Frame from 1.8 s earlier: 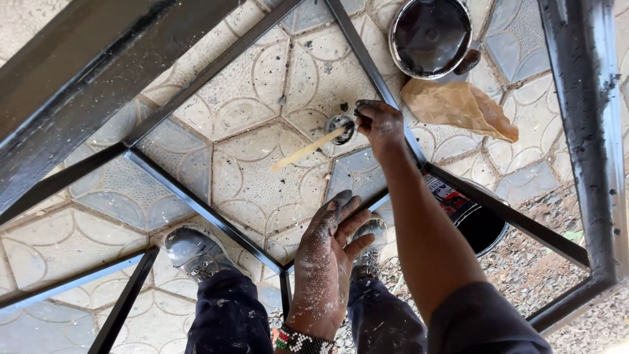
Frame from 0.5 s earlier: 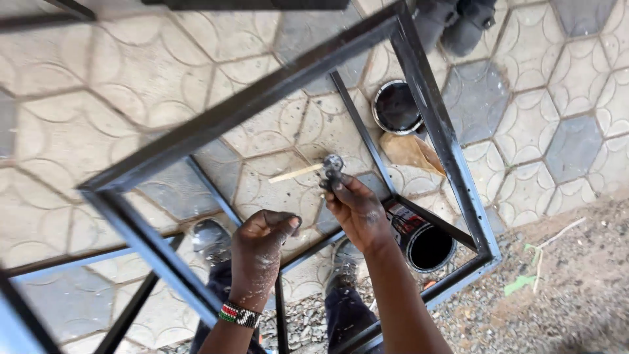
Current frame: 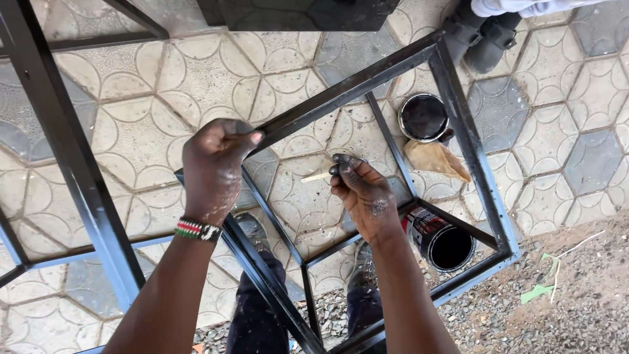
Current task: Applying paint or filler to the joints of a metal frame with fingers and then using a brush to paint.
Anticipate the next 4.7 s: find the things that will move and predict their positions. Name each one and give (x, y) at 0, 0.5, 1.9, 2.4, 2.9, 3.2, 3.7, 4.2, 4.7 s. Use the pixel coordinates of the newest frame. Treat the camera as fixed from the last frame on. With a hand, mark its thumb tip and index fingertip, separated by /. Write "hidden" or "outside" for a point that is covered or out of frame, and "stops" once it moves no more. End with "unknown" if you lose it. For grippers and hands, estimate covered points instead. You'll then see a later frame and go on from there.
lump of dark filler putty: (340, 163) (317, 152) (335, 103) (346, 126) (353, 145) (353, 151) (341, 167) (321, 143) (326, 111)
left hand: (259, 132)/(250, 131) (242, 111)/(246, 125) (287, 74)/(284, 108) (311, 95)/(301, 92) (355, 92)/(358, 65) (314, 116)/(317, 89) (242, 149)/(236, 136) (236, 132)/(232, 153) (241, 121)/(234, 150)
right hand: (342, 169)/(343, 169) (323, 154)/(321, 149) (332, 110)/(325, 108) (354, 126)/(348, 127) (365, 143)/(363, 143) (364, 149)/(361, 149) (344, 168)/(341, 167) (322, 147)/(326, 135) (322, 115)/(326, 110)

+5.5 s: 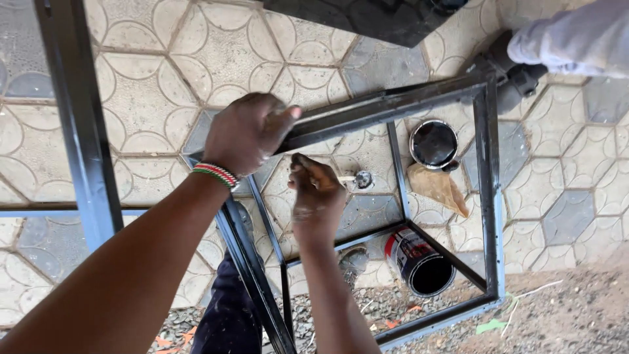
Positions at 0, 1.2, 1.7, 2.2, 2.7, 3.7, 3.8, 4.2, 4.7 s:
lump of dark filler putty: (297, 162) (342, 197) (326, 189) (255, 172) (243, 161) (346, 147) (357, 126) (334, 80) (336, 81)
left hand: (296, 113)/(287, 117) (304, 140)/(320, 123) (231, 164)/(238, 142) (197, 164)/(201, 144) (195, 161)/(198, 144) (281, 178)/(226, 162) (281, 174)/(228, 161) (302, 155)/(261, 149) (337, 168)/(324, 129)
right hand: (295, 172)/(296, 163) (355, 194)/(348, 195) (331, 193)/(329, 187) (255, 180)/(258, 169) (235, 159)/(248, 156) (351, 145)/(356, 143) (361, 123)/(363, 117) (337, 78)/(332, 71) (338, 75)/(336, 69)

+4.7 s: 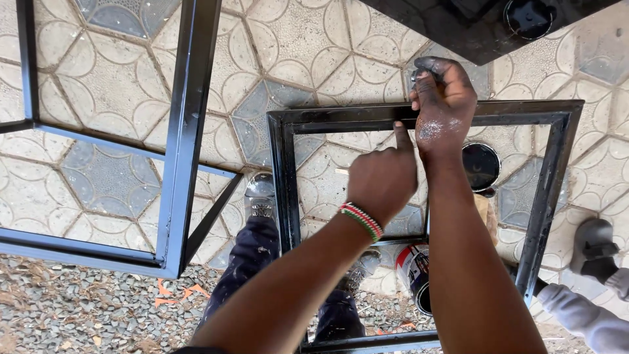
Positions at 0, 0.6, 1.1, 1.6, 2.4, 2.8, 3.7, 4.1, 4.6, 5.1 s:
lump of dark filler putty: (421, 77) (425, 77) (424, 76) (423, 75) (357, 243) (392, 284) (332, 290) (315, 296) (304, 298) (327, 284)
left hand: (396, 162)/(392, 121) (302, 160)/(308, 126) (356, 144)/(299, 124) (413, 176)/(405, 140) (277, 256)/(276, 268) (269, 302)/(275, 308) (277, 311)/(276, 312) (278, 310)/(269, 331) (281, 317)/(264, 340) (270, 315)/(273, 321)
right hand: (424, 71)/(424, 65) (429, 73)/(430, 66) (426, 72)/(426, 67) (425, 72)/(423, 65) (363, 243)/(358, 237) (397, 288)/(389, 275) (332, 299)/(330, 284) (318, 301)/(315, 290) (306, 301)/(306, 285) (329, 288)/(329, 279)

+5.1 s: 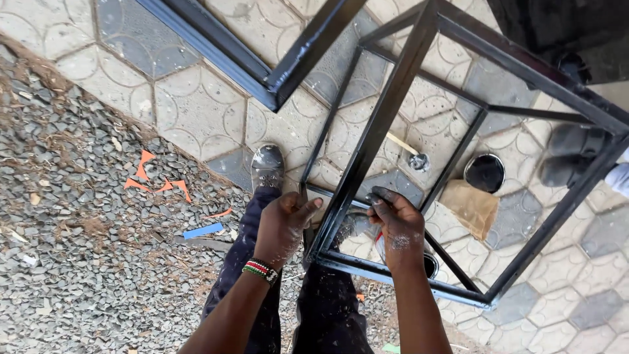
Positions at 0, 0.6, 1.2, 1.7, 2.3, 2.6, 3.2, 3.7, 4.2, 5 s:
lump of dark filler putty: (375, 199) (377, 212) (383, 226) (379, 229) (355, 239) (338, 250) (338, 301) (336, 249) (348, 260) (366, 277)
left hand: (317, 203)/(311, 213) (337, 180)/(333, 183) (329, 183)/(321, 191) (358, 159)/(339, 161) (349, 196)/(331, 197) (345, 214)/(327, 211) (320, 195)/(310, 196) (335, 205)/(320, 206) (344, 214)/(325, 208) (330, 207)/(316, 209)
right hand: (378, 201)/(377, 195) (379, 214)/(376, 208) (393, 228)/(389, 220) (384, 233)/(379, 224) (356, 243)/(354, 234) (334, 251)/(339, 243) (331, 304)/(337, 291) (337, 254)/(337, 252) (326, 240)/(327, 237) (363, 284)/(366, 277)

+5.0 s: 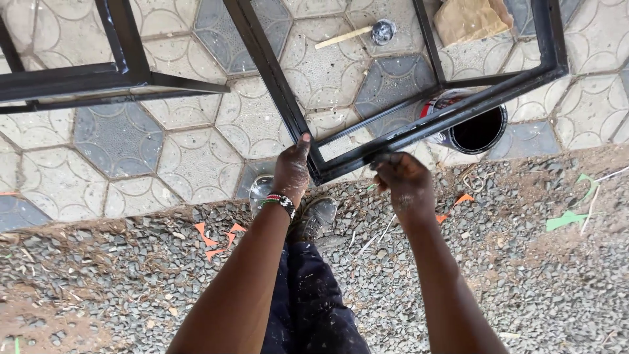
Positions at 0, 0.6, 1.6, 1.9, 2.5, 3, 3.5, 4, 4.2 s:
lump of dark filler putty: (378, 162) (408, 186) (434, 126) (435, 98) (430, 18) outside outside outside outside
left hand: (306, 140)/(309, 155) (378, 130)/(367, 142) (416, 115)/(408, 116) (397, 64)/(383, 84) outside/(383, 14) outside outside outside outside
right hand: (380, 171)/(379, 163) (413, 184)/(404, 187) (441, 136)/(439, 129) (443, 101)/(436, 99) (434, 23)/(426, 24) outside outside outside outside

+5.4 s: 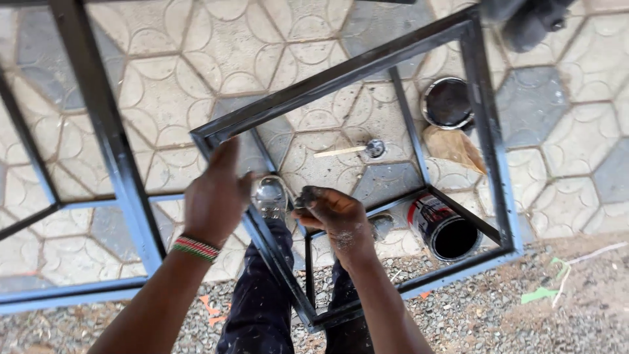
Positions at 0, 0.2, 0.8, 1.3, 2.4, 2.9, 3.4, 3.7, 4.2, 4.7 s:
small black metal table frame: (359, 172) (359, 172) (359, 172) (359, 172) (359, 172) (359, 172) (359, 172) (359, 172) (376, 194) (321, 239)
lump of dark filler putty: (303, 199) (327, 199) (430, 218) (394, 168) hidden hidden hidden hidden hidden hidden
thin wooden-handled brush: (341, 151) (341, 151) (341, 151) (341, 151) (341, 151) (341, 151) (401, 148) (407, 154) (613, 309) (591, 329)
small paint-stained cup: (374, 148) (374, 148) (374, 148) (374, 148) (374, 148) (374, 148) (379, 153) (377, 160) (538, 272) (525, 291)
left hand: (251, 178)/(242, 140) (271, 205)/(272, 192) (411, 238)/(409, 239) (368, 209)/(372, 202) (356, 168)/(358, 166) (338, 168)/(351, 166) (348, 174)/(355, 169) (347, 207)/(347, 211) (490, 276)/(477, 244) (379, 287)/(376, 276)
right hand: (309, 202)/(306, 194) (332, 206)/(327, 199) (431, 223)/(426, 219) (394, 167)/(394, 165) (392, 154)/(393, 147) (352, 153)/(353, 155) (385, 158)/(387, 159) (385, 166)/(393, 162) (541, 288)/(557, 280) (530, 311)/(537, 309)

